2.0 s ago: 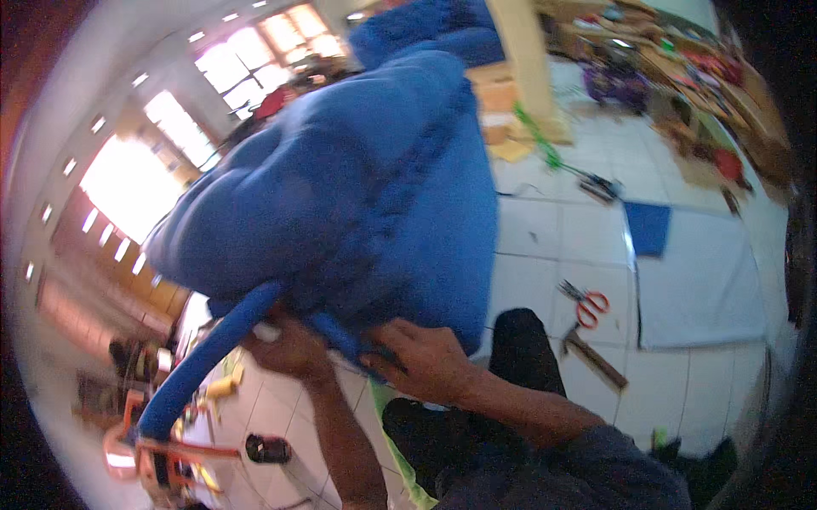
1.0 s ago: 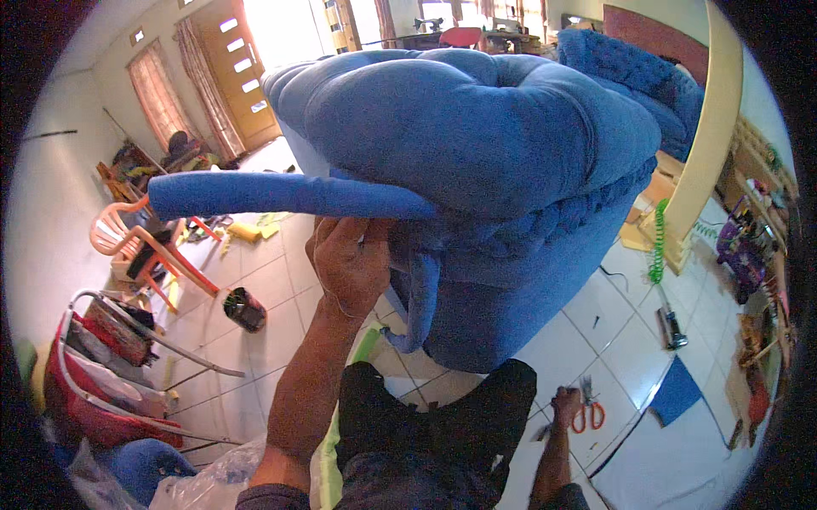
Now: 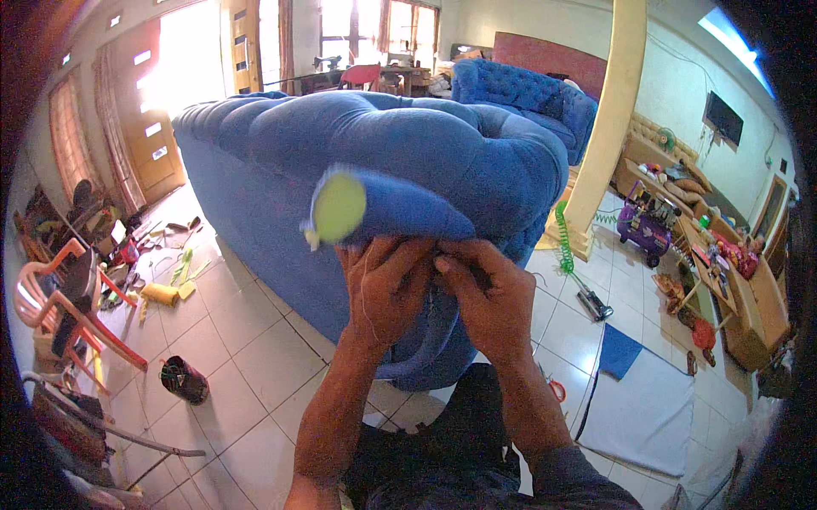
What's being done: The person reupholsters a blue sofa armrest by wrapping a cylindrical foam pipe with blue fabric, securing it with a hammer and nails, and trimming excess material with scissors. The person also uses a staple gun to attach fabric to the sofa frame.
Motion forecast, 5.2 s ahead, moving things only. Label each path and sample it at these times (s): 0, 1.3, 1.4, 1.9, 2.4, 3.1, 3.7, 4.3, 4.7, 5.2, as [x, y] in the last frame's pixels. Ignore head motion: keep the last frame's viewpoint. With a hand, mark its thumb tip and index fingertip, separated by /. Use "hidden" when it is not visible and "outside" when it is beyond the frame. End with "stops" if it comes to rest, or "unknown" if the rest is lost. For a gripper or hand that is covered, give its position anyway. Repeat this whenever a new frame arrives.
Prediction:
wooden-handled claw hammer: hidden [535, 420] [542, 385] [497, 344] [497, 333] [503, 313] [513, 395] [477, 293] [529, 346] [530, 440]
blue fabric-covered foam tube: [389, 210] [320, 252] [323, 256] [365, 246] [374, 233] [395, 232] [412, 238] [408, 246] [385, 269] [383, 302]
left hand: [422, 262]/[424, 246] [405, 255]/[390, 237] [412, 257]/[398, 245] [417, 256]/[425, 245] [418, 256]/[439, 244] [413, 250]/[426, 241] [396, 250]/[402, 232] [406, 237]/[418, 216] [419, 257]/[413, 203] [399, 300]/[386, 288]
right hand: [444, 263]/[449, 251] [523, 417]/[529, 410] [525, 396]/[531, 382] [500, 342]/[504, 317] [509, 336]/[520, 316] [520, 336]/[523, 302] [504, 331]/[509, 308] [501, 315]/[499, 293] [520, 357]/[525, 339] [526, 440]/[531, 438]

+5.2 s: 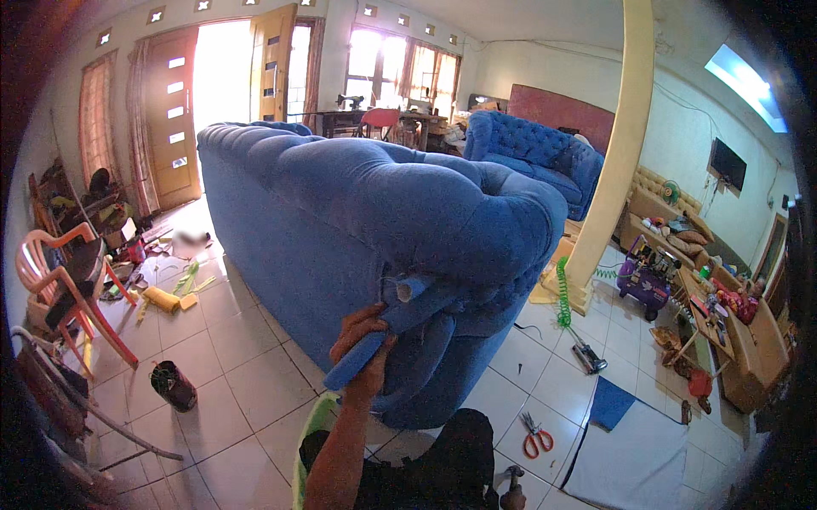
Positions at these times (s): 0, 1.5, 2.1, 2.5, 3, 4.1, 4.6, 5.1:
orange-handled scissors: [535, 436] [535, 436] [535, 436] [535, 436] [535, 436] [528, 457] [517, 432] [344, 449]
blue fabric-covered foam tube: [379, 338] [346, 306] [369, 298] [359, 318] stops
blue fabric-covered foam tube: [428, 361] [428, 361] [416, 352] [416, 356] [416, 356] [416, 356] [393, 363] [342, 351]
green foam strip with blue tip: [306, 440] [306, 440] [306, 440] [306, 440] [306, 440] [306, 440] [306, 440] [303, 509]
stubby blue fabric tube end: [411, 288] [431, 279] [439, 273] stops
left hand: [395, 338]/[384, 325] [382, 343]/[384, 343] [372, 302]/[380, 281] [323, 332]/[327, 306] [347, 424]/[336, 396] [361, 447]/[331, 403] [368, 414]/[353, 393] [259, 385]/[248, 377]
right hand: [510, 487]/[516, 484] [432, 309]/[421, 289] [401, 388]/[420, 365] [401, 426]/[412, 404] [511, 469]/[520, 462] [509, 469]/[513, 468] [492, 439]/[506, 435] [328, 448]/[344, 409]

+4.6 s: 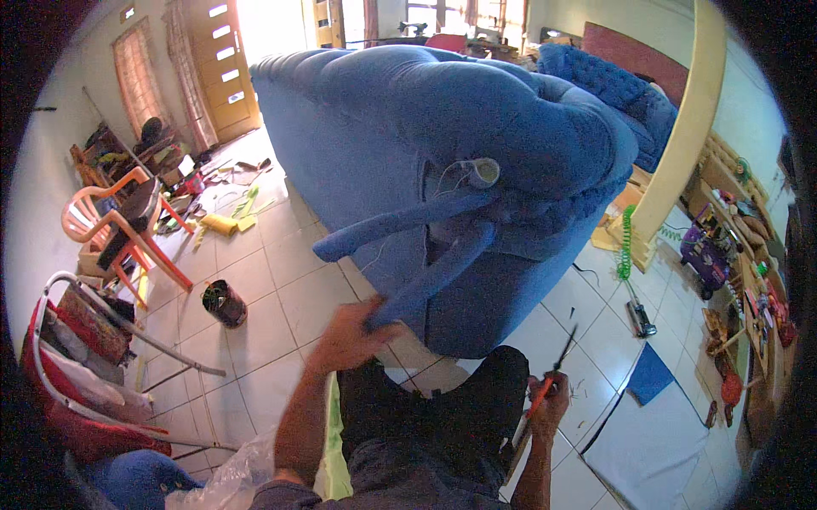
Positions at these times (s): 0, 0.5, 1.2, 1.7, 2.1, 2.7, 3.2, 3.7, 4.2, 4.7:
orange-handled scissors: [551, 377] [357, 365] [341, 377] [352, 415] [376, 383] [291, 396] [341, 398] [561, 423] hidden hidden
blue fabric-covered foam tube: [400, 222] [400, 222] [400, 222] [400, 222] [400, 222] [400, 222] [400, 222] [400, 222] [543, 258] [487, 239]
blue fabric-covered foam tube: [434, 277] [378, 257] [437, 287] stops
short blue foam tube offcut: hidden hidden [270, 322] [206, 295] [220, 289] [223, 371] [215, 367] [404, 309] [414, 188] [421, 164]
green foam strip with blue tip: [334, 440] [327, 422] [325, 410] [326, 424] [330, 425] [322, 433] [332, 364] stops
left hand: [404, 331]/[393, 308] [292, 291]/[285, 284] [270, 321]/[276, 303] [179, 294]/[201, 262] [217, 295]/[225, 276] [200, 380]/[211, 363] [193, 383]/[200, 356] [440, 318]/[409, 270] [410, 201]/[410, 170] [412, 176]/[413, 151]
right hand: [528, 382]/[543, 381] [358, 364]/[383, 325] [351, 376]/[371, 364] [347, 422]/[357, 412] [363, 389]/[363, 393] [292, 388]/[285, 408] [325, 401]/[342, 419] [546, 430]/[559, 431] [527, 271]/[537, 250] [483, 266]/[487, 237]

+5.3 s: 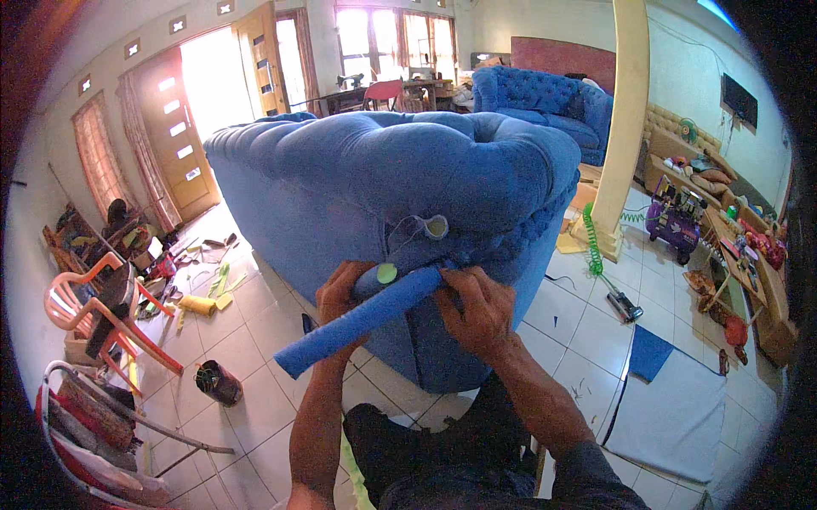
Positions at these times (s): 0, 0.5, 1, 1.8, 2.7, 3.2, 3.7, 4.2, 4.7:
blue fabric-covered foam tube: [361, 320] [348, 232] [340, 224] [380, 295] [342, 205] [330, 132] [367, 194] [352, 187] [334, 234]
blue fabric-covered foam tube: [426, 342] [426, 342] [426, 342] [451, 312] [434, 366] stops
short blue foam tube offcut: [370, 280] [384, 307] [318, 287] [348, 272] [417, 221] [463, 222] [412, 347] [441, 321] [412, 332]
left hand: [380, 282]/[374, 269] [407, 309]/[388, 294] [356, 276]/[346, 269] [374, 275]/[354, 245] [393, 211]/[388, 209] [428, 196]/[423, 191] [417, 332]/[393, 294] [428, 323]/[431, 265] [407, 324]/[394, 264]
right hand: [443, 288]/[447, 274] [430, 272]/[443, 260] [408, 262]/[414, 258] [446, 323]/[428, 315] [450, 255]/[444, 244] [464, 301]/[440, 272] [446, 263]/[425, 241] [427, 264]/[419, 238] [587, 339]/[593, 333]

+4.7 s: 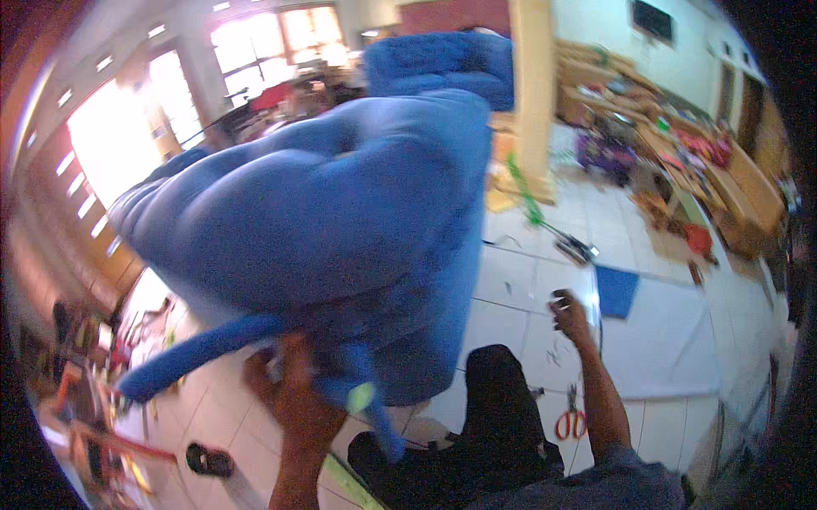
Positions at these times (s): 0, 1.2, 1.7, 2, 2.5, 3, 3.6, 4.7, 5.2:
pneumatic staple gun: [576, 250] [548, 287] [519, 351] [526, 341] [489, 289] [460, 274] [442, 276] [551, 298] [526, 328]
short blue foam tube offcut: [345, 393] hidden [254, 467] [312, 392] [335, 348] [329, 354] [268, 371] [298, 410] [404, 454]
left hand: [339, 378]/[293, 332] [340, 391]/[313, 347] [291, 405]/[258, 354] [312, 349]/[264, 322] [351, 333]/[299, 302] [344, 342]/[291, 312] [293, 365]/[263, 348] [336, 367]/[311, 359] [423, 459]/[413, 430]
right hand: [547, 308]/[552, 299] [556, 285]/[550, 276] [524, 360]/[511, 346] [540, 360]/[529, 340] [473, 375]/[418, 326] [429, 373]/[365, 306] [428, 350]/[394, 297] [521, 329]/[530, 303] [530, 338]/[522, 302]

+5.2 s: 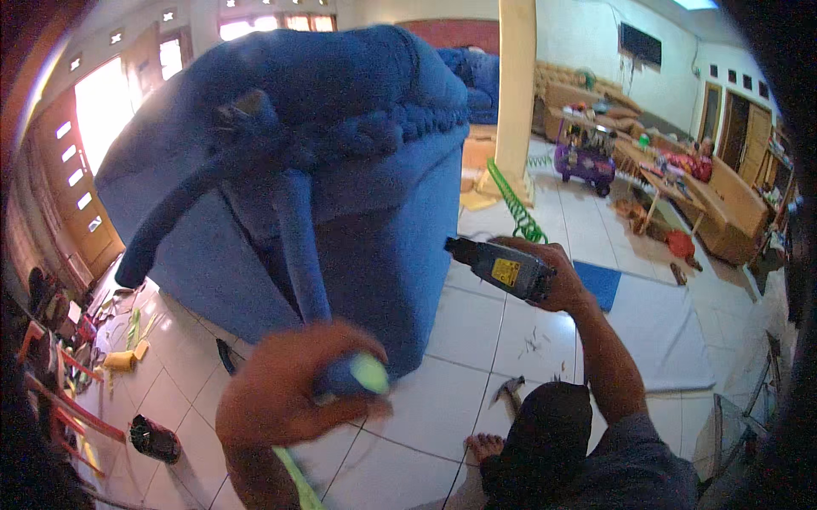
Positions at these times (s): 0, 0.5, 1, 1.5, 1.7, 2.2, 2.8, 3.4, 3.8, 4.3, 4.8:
pneumatic staple gun: [503, 268] [529, 322] [500, 292] stops
blue fabric-covered foam tube: [181, 200] [181, 200] [158, 172] [217, 228] [210, 195] outside [258, 16] outside outside [180, 78] [180, 78]
short blue foam tube offcut: [347, 376] [418, 451] hidden hidden hidden hidden hidden hidden hidden hidden hidden
stubby blue fabric tube end: [249, 112] [249, 112] [249, 112] [290, 98] [322, 98] hidden hidden hidden hidden hidden hidden
left hand: [375, 398]/[364, 357] [289, 464]/[310, 422] [215, 190]/[207, 176] [270, 194]/[254, 196] [257, 153]/[240, 151] [302, 72]/[288, 43] [278, 208]/[260, 179] [263, 173]/[258, 147] [252, 207]/[237, 173] [284, 209]/[262, 167] [223, 209]/[193, 181]
right hand: [509, 289]/[496, 243] [531, 326]/[531, 321] [457, 247]/[454, 238] [299, 111]/[302, 101] [334, 112]/[329, 103] [314, 181]/[286, 164] [298, 163]/[253, 150] [308, 152]/[272, 131] [298, 149]/[286, 148] [471, 225]/[464, 206] [508, 380]/[510, 376]

